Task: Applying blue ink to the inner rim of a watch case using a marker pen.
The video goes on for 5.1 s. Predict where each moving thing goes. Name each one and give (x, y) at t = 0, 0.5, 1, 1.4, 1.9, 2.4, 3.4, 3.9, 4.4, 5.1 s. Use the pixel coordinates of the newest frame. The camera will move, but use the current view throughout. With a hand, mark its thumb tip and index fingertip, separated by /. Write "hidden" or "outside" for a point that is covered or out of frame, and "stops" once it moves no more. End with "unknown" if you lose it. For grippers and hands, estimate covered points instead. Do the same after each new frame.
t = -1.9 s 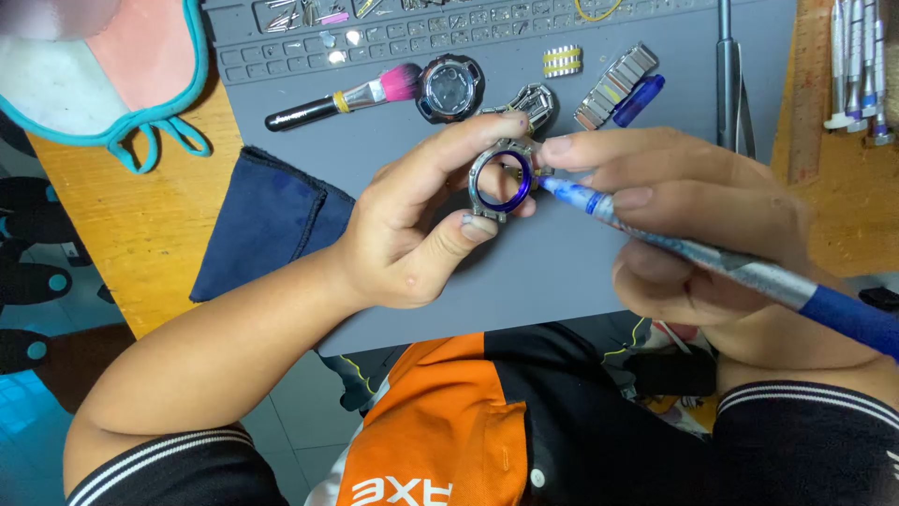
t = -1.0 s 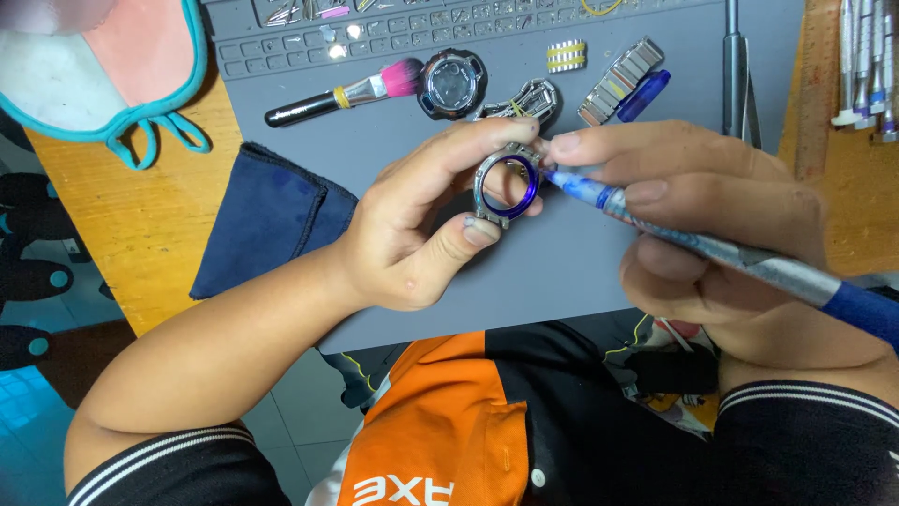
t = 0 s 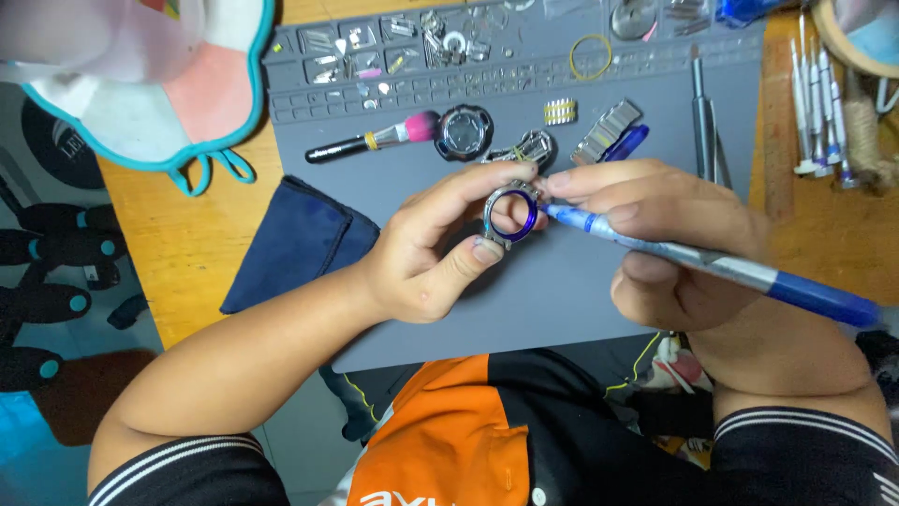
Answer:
silver watch case with blue inner rim: (511, 214) (505, 219) (510, 219) (512, 217) (513, 216) (516, 216) (513, 178) (516, 160) (517, 161) (503, 169)
blue and silver marker pen: (702, 261) (708, 259) (704, 262) (695, 260) (697, 257) (689, 261) (714, 148) (645, 17) outside (728, 90)
left hand: (491, 246)/(523, 168) (486, 253)/(521, 174) (486, 253)/(524, 176) (488, 249)/(529, 176) (490, 246)/(530, 174) (494, 245)/(532, 175) (505, 212)/(509, 137) (506, 194)/(515, 122) (511, 196)/(516, 120) (511, 212)/(502, 131)
right hand: (638, 265)/(618, 224) (642, 266)/(624, 223) (632, 264)/(605, 227) (622, 265)/(604, 221) (622, 262)/(606, 216) (615, 261)/(607, 220) (576, 152)/(654, 179) unknown

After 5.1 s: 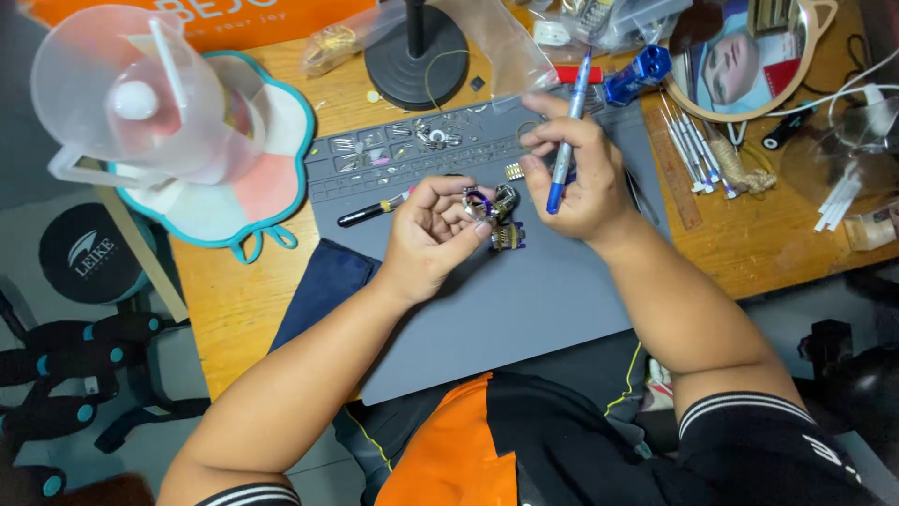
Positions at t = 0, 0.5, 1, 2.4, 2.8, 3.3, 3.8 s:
silver watch case with blue inner rim: (476, 204) (471, 206) (495, 219) (520, 228) (522, 228) (515, 234) (503, 229)
blue and silver marker pen: (570, 132) (583, 160) (562, 178) (561, 210) (566, 205) (558, 207) (551, 206)
left hand: (485, 229)/(472, 183) (461, 216)/(481, 189) (473, 213)/(517, 207) (506, 257)/(501, 210) (509, 262)/(504, 207) (508, 273)/(502, 216) (504, 269)/(494, 206)
right hand: (526, 151)/(540, 138) (566, 161)/(547, 148) (527, 222)/(534, 179) (516, 258)/(548, 211) (520, 266)/(552, 209) (513, 272)/(544, 212) (511, 249)/(535, 211)

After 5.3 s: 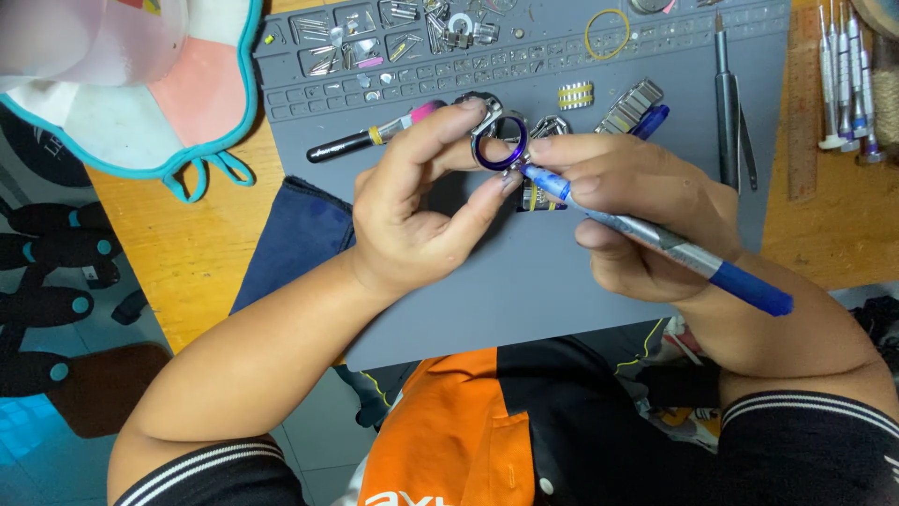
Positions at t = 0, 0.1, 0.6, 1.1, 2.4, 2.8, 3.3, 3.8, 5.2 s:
blue and silver marker pen: (650, 238) (648, 237) (639, 243) (646, 239) (660, 237) (662, 237) (676, 228) (674, 225) (668, 230)
right hand: (590, 230)/(585, 193) (586, 231)/(581, 190) (579, 235)/(575, 193) (589, 232)/(580, 191) (593, 228)/(588, 190) (590, 230)/(583, 185) (609, 219)/(602, 182) (602, 214)/(592, 179) (603, 217)/(591, 179)

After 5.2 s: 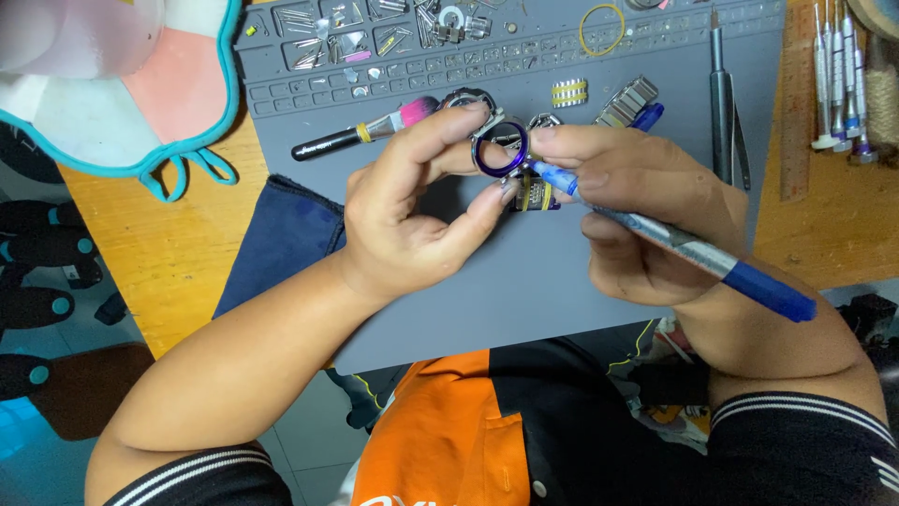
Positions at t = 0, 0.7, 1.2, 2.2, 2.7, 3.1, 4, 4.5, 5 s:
blue and silver marker pen: (666, 235) (700, 225) (688, 226) (692, 222) (683, 233) (685, 232) (691, 230) (690, 231) (701, 225)
right hand: (600, 221)/(587, 181) (621, 215)/(603, 176) (610, 215)/(602, 174) (617, 218)/(600, 179) (605, 223)/(594, 185) (605, 222)/(596, 182) (609, 220)/(602, 179) (613, 220)/(599, 187) (624, 212)/(607, 179)

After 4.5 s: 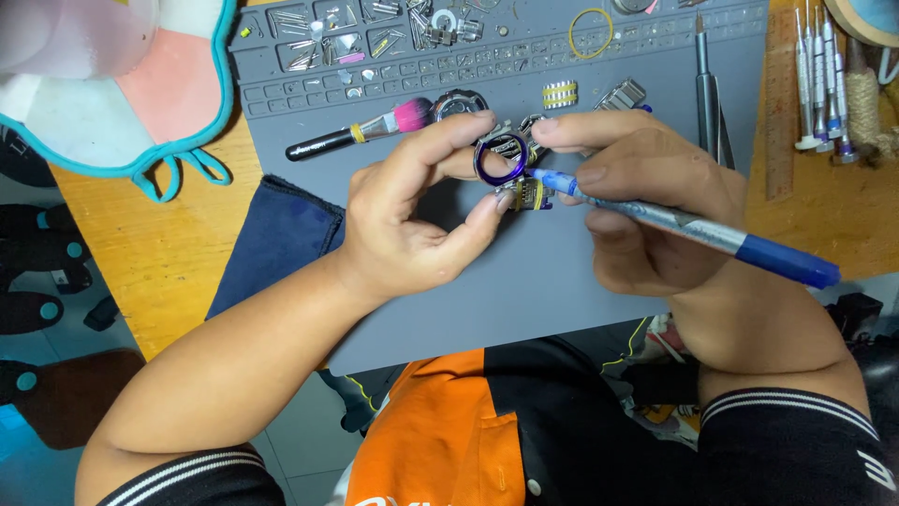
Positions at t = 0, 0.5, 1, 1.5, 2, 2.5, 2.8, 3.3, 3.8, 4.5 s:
silver watch case with blue inner rim: (501, 157) (502, 157) (503, 157) (501, 164) (509, 189) (509, 210) (506, 197) (523, 201) (521, 190) (518, 190)
blue and silver marker pen: (677, 224) (688, 218) (677, 225) (721, 229) (736, 244) (679, 228) (765, 212) (785, 208) (770, 230) (732, 244)
left hand: (505, 195)/(478, 124) (506, 193)/(480, 121) (507, 193)/(480, 121) (502, 202)/(479, 123) (510, 235)/(491, 148) (507, 244)/(503, 174) (503, 235)/(497, 164) (521, 235)/(518, 157) (515, 227)/(508, 151) (515, 224)/(499, 149)
right hand: (604, 214)/(590, 183) (614, 206)/(597, 175) (601, 218)/(591, 181) (639, 223)/(624, 178) (664, 233)/(667, 179) (600, 208)/(602, 170) (680, 218)/(648, 170) (691, 217)/(657, 169) (659, 232)/(638, 191) (626, 247)/(618, 202)

